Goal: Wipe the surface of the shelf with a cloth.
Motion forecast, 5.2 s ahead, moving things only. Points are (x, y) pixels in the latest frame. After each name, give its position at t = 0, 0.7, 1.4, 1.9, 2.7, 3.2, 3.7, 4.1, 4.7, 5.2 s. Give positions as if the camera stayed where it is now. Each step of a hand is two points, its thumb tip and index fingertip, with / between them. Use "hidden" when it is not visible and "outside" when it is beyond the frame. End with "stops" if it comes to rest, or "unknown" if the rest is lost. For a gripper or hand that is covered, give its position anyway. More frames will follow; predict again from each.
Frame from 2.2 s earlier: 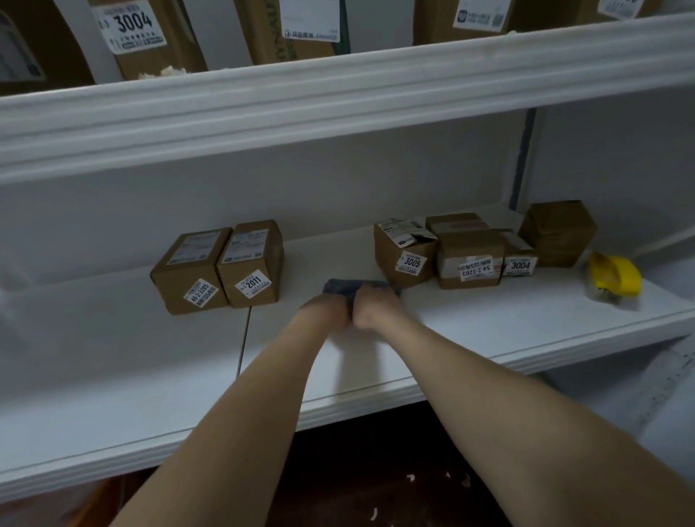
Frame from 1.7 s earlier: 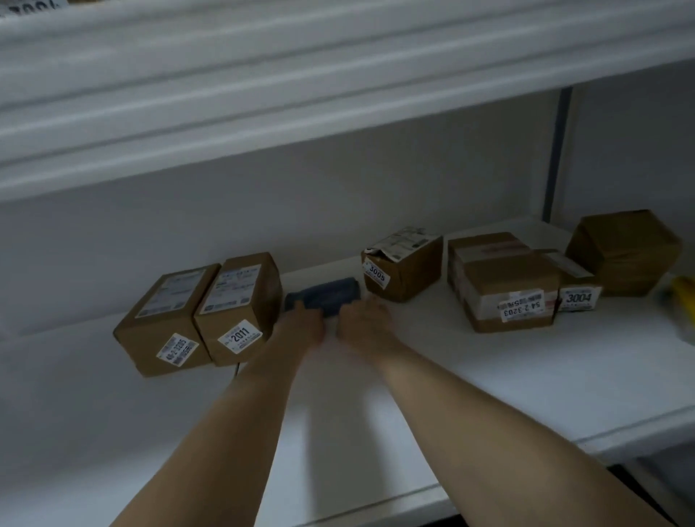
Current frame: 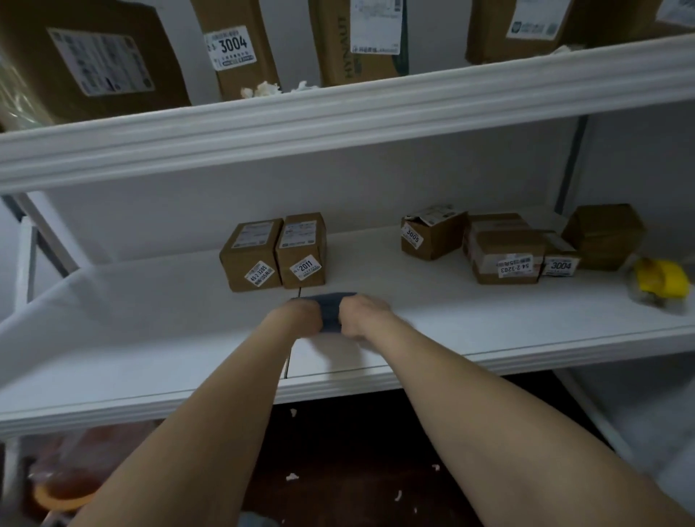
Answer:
blue cloth: (330, 310) (411, 359) (446, 321) (445, 261) (377, 264) (364, 236) (384, 258) (365, 291) (463, 340) (338, 316)
left hand: (309, 324)/(309, 324) (396, 350)/(389, 336) (440, 338)/(430, 334) (433, 297)/(425, 290) (373, 298)/(368, 292) (357, 263)/(353, 258) (378, 282)/(369, 280) (363, 312)/(351, 306) (440, 349)/(427, 342) (349, 334)/(328, 327)
right hand: (348, 323)/(350, 309) (420, 349)/(416, 334) (449, 319)/(447, 303) (446, 285)/(444, 273) (382, 292)/(383, 289) (362, 264)/(363, 259) (395, 279)/(394, 281) (371, 302)/(367, 301) (457, 346)/(458, 323) (346, 331)/(359, 318)

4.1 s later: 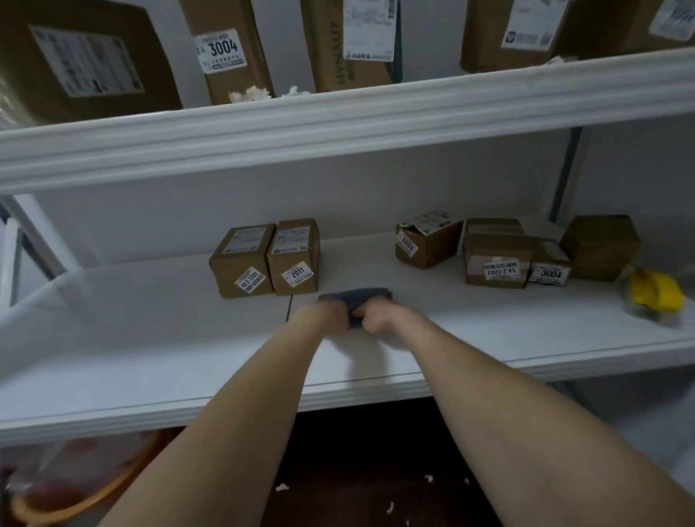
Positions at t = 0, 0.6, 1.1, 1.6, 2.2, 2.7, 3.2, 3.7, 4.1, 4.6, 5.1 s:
blue cloth: (355, 302) (455, 356) (327, 328) (270, 306) (270, 306) (270, 306) (265, 316) (326, 260) (326, 243) (323, 262) (332, 338)
cardboard box labeled 2011: (294, 256) (294, 256) (294, 256) (294, 255) (338, 245) (406, 258) stops
left hand: (355, 321)/(343, 315) (433, 362)/(420, 354) (340, 345)/(319, 336) (277, 262)/(271, 258) (337, 252)/(334, 256) (397, 275)/(393, 273) (267, 330)/(264, 335) (322, 287)/(320, 285) unknown
right hand: (364, 312)/(359, 310) (450, 359)/(451, 335) (338, 341)/(351, 327) (301, 262)/(309, 261) (337, 237)/(352, 243) (414, 254)/(436, 254) (288, 324)/(289, 328) (329, 285)/(334, 282) (327, 271)/(331, 254) (333, 281)/(335, 282) (356, 347)/(353, 332)

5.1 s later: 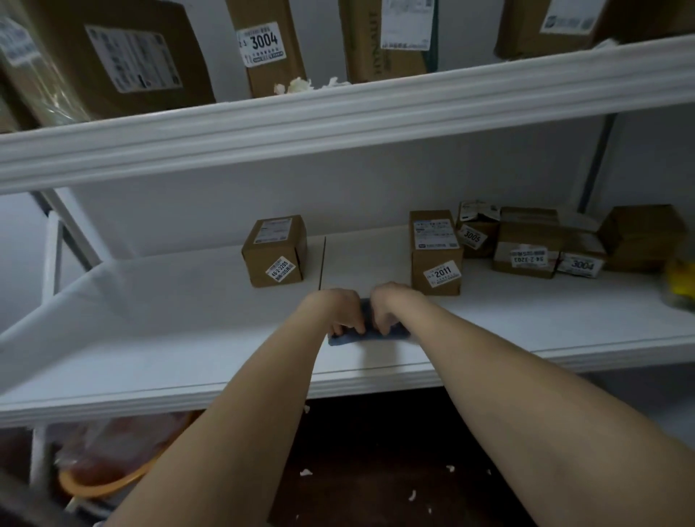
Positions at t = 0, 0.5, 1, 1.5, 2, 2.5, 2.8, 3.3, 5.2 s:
blue cloth: (367, 325) (409, 319) (297, 338) (419, 323) (365, 314) (277, 312) (277, 312) (277, 312) (288, 263)
cardboard box labeled 46-2-3205: (276, 251) (276, 251) (276, 251) (276, 251) (276, 251) (276, 251) (274, 250) (353, 237) (362, 250)
left hand: (363, 332)/(350, 328) (392, 332)/(394, 334) (285, 349)/(277, 344) (405, 354)/(401, 340) (355, 324)/(345, 316) (247, 293)/(246, 292) (255, 248)/(237, 254) (338, 239)/(337, 243) (277, 275)/(276, 275)
right hand: (388, 334)/(383, 321) (440, 334)/(434, 315) (305, 354)/(309, 344) (441, 340)/(439, 321) (373, 336)/(379, 332) (289, 283)/(293, 284) (274, 249)/(283, 250) (361, 231)/(377, 240) (296, 278)/(300, 282)

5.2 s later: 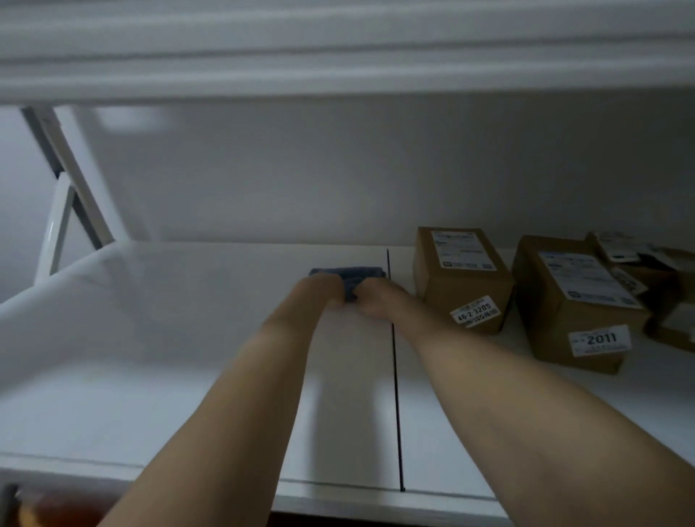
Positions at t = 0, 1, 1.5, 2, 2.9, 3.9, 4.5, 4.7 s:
blue cloth: (349, 280) (306, 366) (313, 299) (316, 277) (312, 277) (290, 351) (262, 371) (216, 361)
left hand: (335, 297)/(330, 295) (277, 376)/(279, 370) unknown
right hand: (356, 303)/(359, 307) (319, 377)/(325, 368) (327, 317)/(328, 313) (324, 287)/(328, 287) (320, 295)/(332, 290) (298, 351)/(310, 340) (263, 369)/(285, 362) (218, 363)/(235, 358)

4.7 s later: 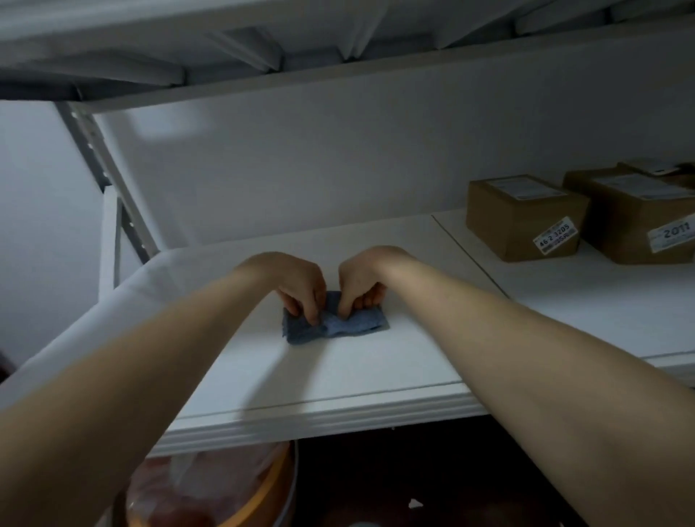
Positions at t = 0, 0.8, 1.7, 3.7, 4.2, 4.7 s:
blue cloth: (333, 318) (268, 279) (305, 249) hidden (215, 252) (381, 253)
left hand: (318, 326)/(320, 316) (270, 289)/(268, 296) (295, 260)/(296, 260) unknown
right hand: (338, 318)/(353, 311) (272, 298)/(269, 297) (311, 262)/(313, 261) (335, 270)/(358, 265) (328, 269)/(356, 257) (396, 240)/(399, 231)

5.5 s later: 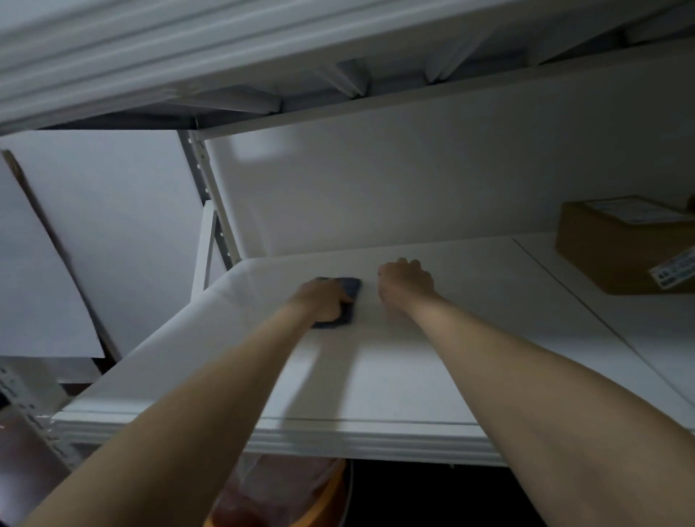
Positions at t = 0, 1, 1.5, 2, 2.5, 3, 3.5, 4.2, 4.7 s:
blue cloth: (341, 299) (383, 299) (391, 304) (384, 270) (354, 262) (368, 340) (247, 339) (244, 337) (417, 334)
left hand: (342, 307)/(351, 299) (384, 303)/(367, 302) (392, 306)/(384, 297) (375, 254)/(373, 259) (346, 239)/(344, 254) (377, 334)/(360, 321) (235, 339)/(236, 334) (234, 335)/(233, 332) (420, 328)/(413, 321)
right hand: (392, 279)/(388, 271) (462, 275)/(462, 278) (399, 289)/(406, 290) (403, 244)/(406, 250) (375, 250)/(368, 253) (361, 314)/(366, 315) (257, 334)/(255, 331) (245, 330)/(253, 322) (433, 321)/(437, 314)

